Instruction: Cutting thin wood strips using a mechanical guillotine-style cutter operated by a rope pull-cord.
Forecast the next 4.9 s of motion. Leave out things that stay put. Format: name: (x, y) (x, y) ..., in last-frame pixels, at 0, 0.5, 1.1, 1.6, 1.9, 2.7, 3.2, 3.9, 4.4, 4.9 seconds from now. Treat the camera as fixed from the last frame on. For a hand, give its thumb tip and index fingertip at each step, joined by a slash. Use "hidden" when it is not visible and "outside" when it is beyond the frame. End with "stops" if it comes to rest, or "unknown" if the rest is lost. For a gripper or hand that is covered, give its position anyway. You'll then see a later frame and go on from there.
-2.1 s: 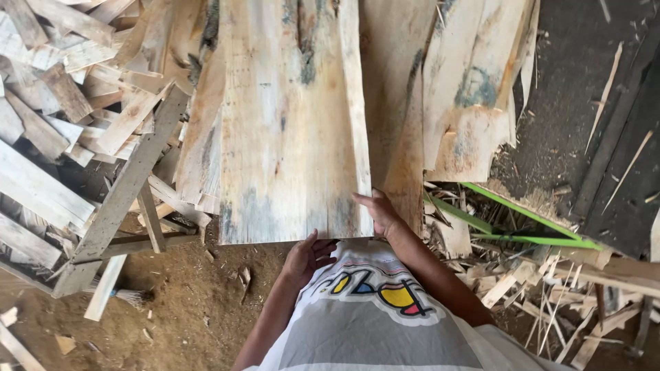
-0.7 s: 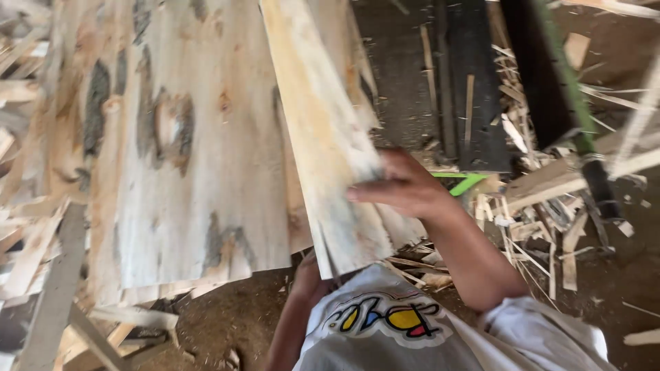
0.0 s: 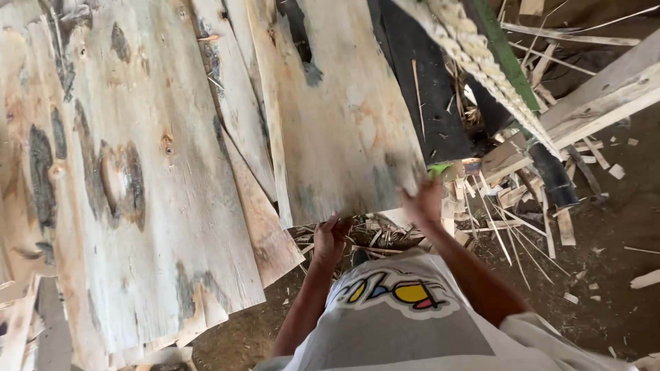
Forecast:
wide veneer sheet with a dark split knot: (340, 113) (343, 109) (317, 108) (356, 116) (362, 120) (369, 130) (380, 124) (369, 125) (375, 121) (374, 118)
left hand: (334, 212)/(343, 213) (336, 207)/(341, 202) (323, 206)/(321, 211) (341, 212)/(351, 211) (339, 224)/(359, 216) (322, 228)/(342, 229) (341, 219)/(342, 212) (321, 223)/(327, 218) (296, 234)/(306, 230) (332, 208)/(341, 208)
right hand: (399, 184)/(422, 163) (421, 181)/(425, 175) (394, 191)/(386, 194) (423, 187)/(437, 194) (449, 196)/(434, 199) (437, 205)/(437, 205) (464, 186)/(457, 179) (452, 213)/(449, 210) (463, 210)/(463, 211) (456, 203)/(455, 200)

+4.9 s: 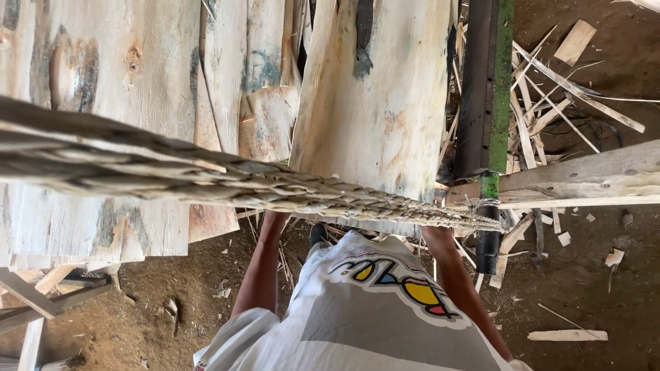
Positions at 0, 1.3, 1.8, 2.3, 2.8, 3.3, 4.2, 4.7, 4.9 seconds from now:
wide veneer sheet with a dark split knot: (373, 111) (361, 125) (369, 124) (368, 127) (383, 121) (358, 132) (365, 129) (383, 95) (385, 98)
left hand: (299, 191)/(309, 193) (270, 192)/(282, 193) (301, 193)/(301, 184) (306, 195)/(304, 195) (457, 201)/(445, 183) (297, 237)/(302, 235) (322, 221)/(320, 223) (340, 165)/(338, 165) (345, 154)/(345, 155)
right hand: (423, 223)/(423, 219) (423, 223)/(417, 218) (420, 216)/(418, 221) (413, 218)/(411, 215) (395, 231)/(393, 220) (430, 228)/(422, 229) (506, 223)/(481, 215) (485, 227)/(490, 206) (469, 225)/(479, 201)

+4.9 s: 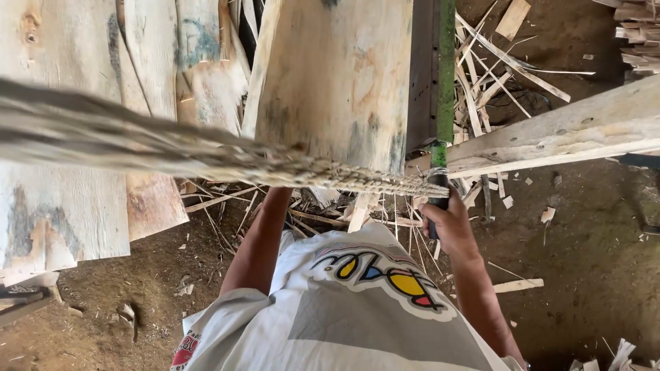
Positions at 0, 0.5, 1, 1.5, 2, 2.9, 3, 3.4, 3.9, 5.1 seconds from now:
wide veneer sheet with a dark split knot: (335, 82) (328, 96) (313, 91) (321, 111) (327, 108) (332, 101) (338, 100) (327, 87) (314, 97) (342, 103)
green cutter blade lever with black handle: (439, 82) (427, 104) (420, 92) (438, 75) (438, 75) (438, 75) (438, 75) (438, 75) (439, 77) (458, 82)
left hand: (298, 144)/(298, 144) (302, 149)/(300, 149) (279, 153)/(280, 152) (247, 218)/(273, 212) (222, 199)/(249, 195) (292, 179)/(294, 176) (307, 178)/(311, 176) (318, 159)/(325, 166) (282, 142)/(298, 153) (302, 155)/(302, 144)
right hand: (420, 208)/(430, 184) (411, 211)/(426, 196) (401, 215)/(411, 201) (382, 212)/(383, 210) (377, 213)/(380, 215) (356, 201)/(360, 195) (341, 197)/(345, 205) (263, 197)/(267, 171) (440, 203)/(418, 205) (444, 209)/(447, 202)

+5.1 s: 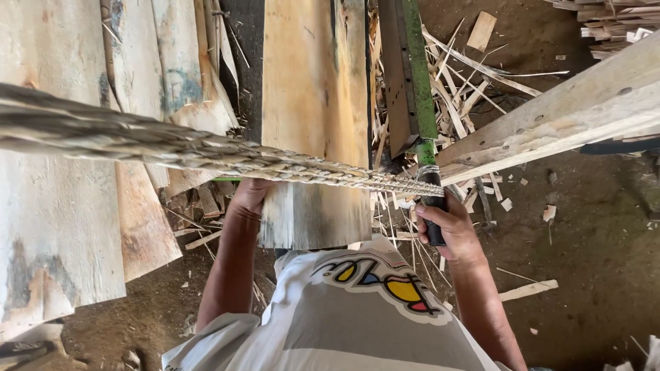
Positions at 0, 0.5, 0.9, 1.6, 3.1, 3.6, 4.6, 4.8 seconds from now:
wide veneer sheet with a dark split knot: (315, 118) (321, 122) (320, 118) (319, 102) (317, 123) (321, 126) (308, 129) (314, 128)
green cutter blade lever with black handle: (412, 88) (417, 87) (416, 89) (417, 85) (403, 95) (405, 93) (387, 110) (398, 110)
left hand: (282, 170)/(282, 160) (268, 169)/(277, 170) (279, 172)/(282, 154) (285, 179)/(284, 148) (289, 171)/(288, 135) (280, 148)/(269, 117) (268, 149)/(266, 113) (273, 139)/(262, 107)
right hand: (418, 205)/(421, 199) (424, 207)/(425, 194) (428, 204)/(428, 198) (430, 209)/(430, 198) (406, 215)/(411, 192) (408, 210)/(414, 195) (394, 224)/(400, 207) (405, 217)/(412, 198)

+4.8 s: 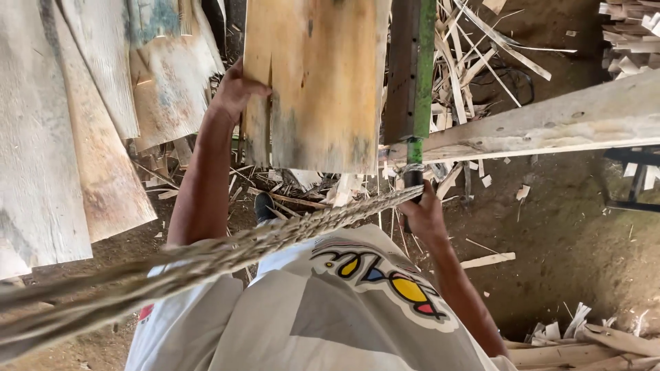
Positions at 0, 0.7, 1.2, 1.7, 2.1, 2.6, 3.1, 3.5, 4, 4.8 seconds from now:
wide veneer sheet with a dark split knot: (315, 85) (307, 82) (314, 68) (283, 59) (208, 78) (141, 126) (114, 147) (89, 138) (130, 117) (104, 112)
green cutter blade lever with black handle: (416, 82) (407, 67) stops
left hand: (266, 92)/(256, 49) (257, 113)/(241, 92) (259, 128)/(236, 105) (212, 162)/(204, 145) (124, 224)/(116, 212) (44, 251)/(47, 240) (70, 165)/(26, 152) (79, 158)/(59, 127) (68, 241)/(47, 254) outside
right hand: (399, 199)/(409, 179) (392, 191)/(389, 189) (347, 187)/(350, 183) (326, 182)/(324, 180) (275, 177)/(279, 166) (182, 186)/(178, 176) (139, 231)/(116, 187) (121, 254)/(81, 219) (202, 188)/(187, 163) (192, 256)/(178, 240)

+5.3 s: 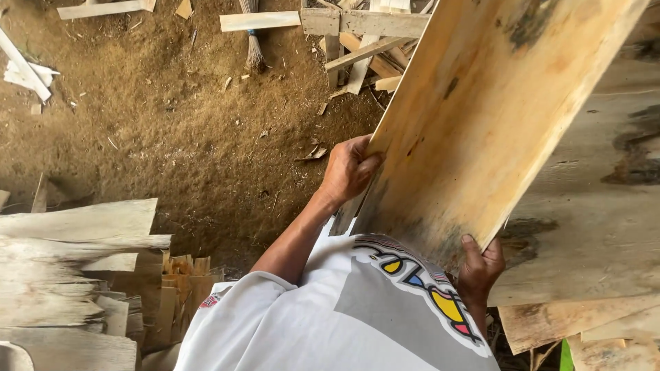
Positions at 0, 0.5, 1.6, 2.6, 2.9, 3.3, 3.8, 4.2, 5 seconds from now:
wide veneer sheet with a dark split knot: (485, 124) (390, 81) (219, 34) (219, 34) (219, 34) (219, 34) (219, 34) (219, 34) hidden
left hand: (382, 155)/(385, 145) (309, 119)/(312, 115) (351, 181)/(356, 173) (470, 197)/(487, 172) (463, 199)/(483, 170) (489, 230)/(518, 209) (510, 271)/(535, 249) (527, 277)/(543, 250) (530, 274)/(542, 253)
right hand: (468, 237)/(469, 232) (420, 178)/(422, 165) (364, 173)/(370, 169) (497, 269)/(514, 274) (485, 255)/(506, 268) (528, 279)/(532, 283) (635, 308)/(641, 318) outside outside

